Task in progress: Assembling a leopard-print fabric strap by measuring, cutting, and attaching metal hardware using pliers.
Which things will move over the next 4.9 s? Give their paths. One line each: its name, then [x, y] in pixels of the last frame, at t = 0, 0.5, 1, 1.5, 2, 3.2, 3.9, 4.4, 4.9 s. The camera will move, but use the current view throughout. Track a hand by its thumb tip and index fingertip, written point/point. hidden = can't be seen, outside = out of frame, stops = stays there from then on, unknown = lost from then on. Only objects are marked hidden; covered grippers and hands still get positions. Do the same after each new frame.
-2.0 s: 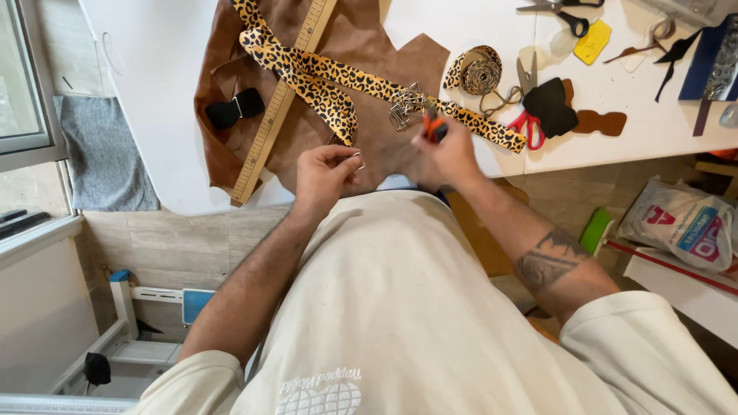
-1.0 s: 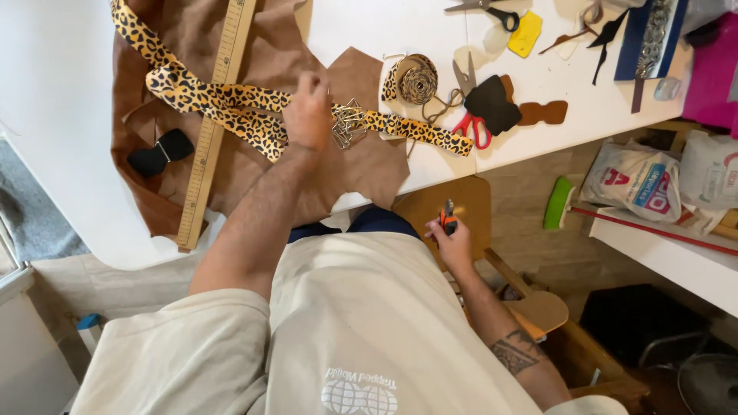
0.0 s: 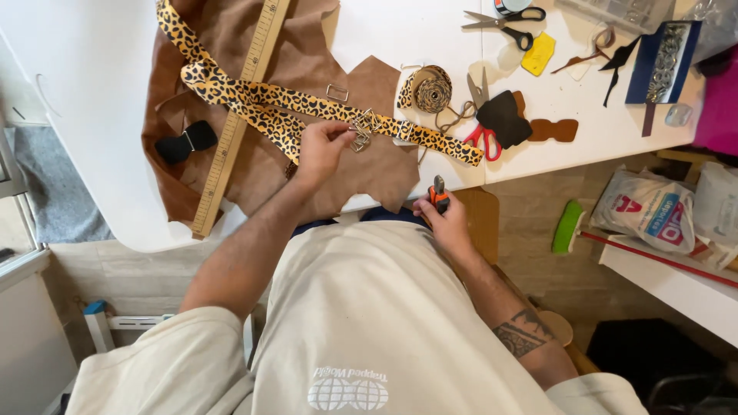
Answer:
orange-handled pliers: [438, 195] [374, 158] [365, 165] [338, 186] [338, 189] [336, 190] [339, 195] [341, 208] [345, 233]
rectangular metal strap ring: [351, 134] [330, 177] [322, 186] [311, 177] [317, 173] [317, 172] [319, 175] [316, 191] [317, 226]
left hand: [353, 138]/[354, 130] [329, 181]/[328, 170] [320, 192]/[325, 186] [306, 180]/[313, 176] [310, 180]/[314, 176] [313, 178]/[313, 171] [316, 184]/[315, 170] [301, 193]/[311, 188] [301, 210]/[292, 228]
right hand: [419, 202]/[420, 202] [343, 183]/[350, 172] [340, 182]/[341, 175] [333, 211]/[329, 189] [327, 210]/[329, 200] [325, 209]/[330, 212] [324, 206]/[335, 223] [328, 223]/[346, 235] [338, 249]/[362, 248]

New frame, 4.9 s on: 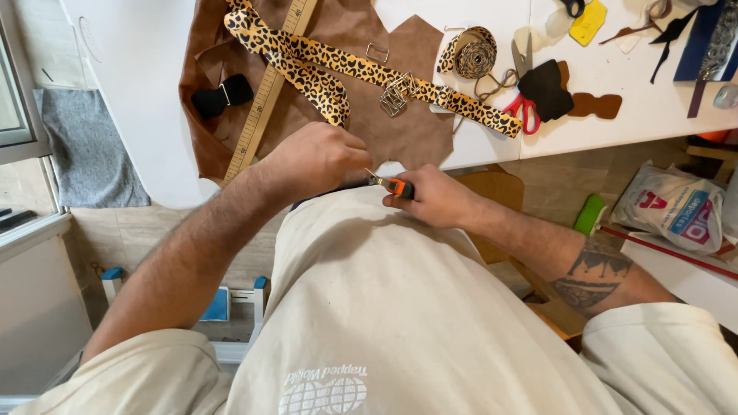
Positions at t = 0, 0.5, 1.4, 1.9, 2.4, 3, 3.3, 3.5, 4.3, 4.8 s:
orange-handled pliers: [393, 186] [427, 208] [433, 151] [441, 134] [417, 137] [396, 146] [396, 147] [396, 146] [400, 154] [400, 171]
rectangular metal strap ring: [369, 173] [408, 223] [382, 160] [379, 144] [373, 127] [375, 133] [375, 134] [375, 133] [379, 141] [378, 158]
left hand: [359, 152]/[348, 170] [394, 203]/[384, 215] [354, 156]/[353, 166] [387, 156]/[389, 150] [376, 132]/[367, 150] [373, 139]/[363, 153] [374, 141]/[364, 153] [373, 142]/[364, 153] [373, 146]/[368, 153] [367, 151]/[366, 152]
right hand: [385, 201]/[409, 203] [447, 204]/[447, 189] [398, 174]/[412, 165] [394, 152]/[414, 146] [396, 144]/[398, 126] [392, 160]/[399, 141] [393, 160]/[401, 142] [395, 161]/[402, 142] [395, 173]/[416, 169] [404, 190]/[421, 182]

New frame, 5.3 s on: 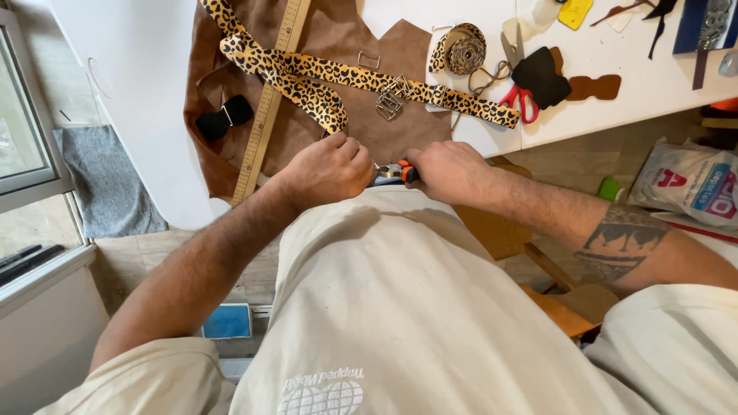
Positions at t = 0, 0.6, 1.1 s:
orange-handled pliers: [401, 173] [407, 143] [413, 130]
left hand: [366, 162]/[359, 163] [367, 163]/[351, 171] [379, 165]/[387, 155]
right hand: [415, 184]/[422, 170] [379, 162]/[397, 156] [387, 151]/[398, 144]

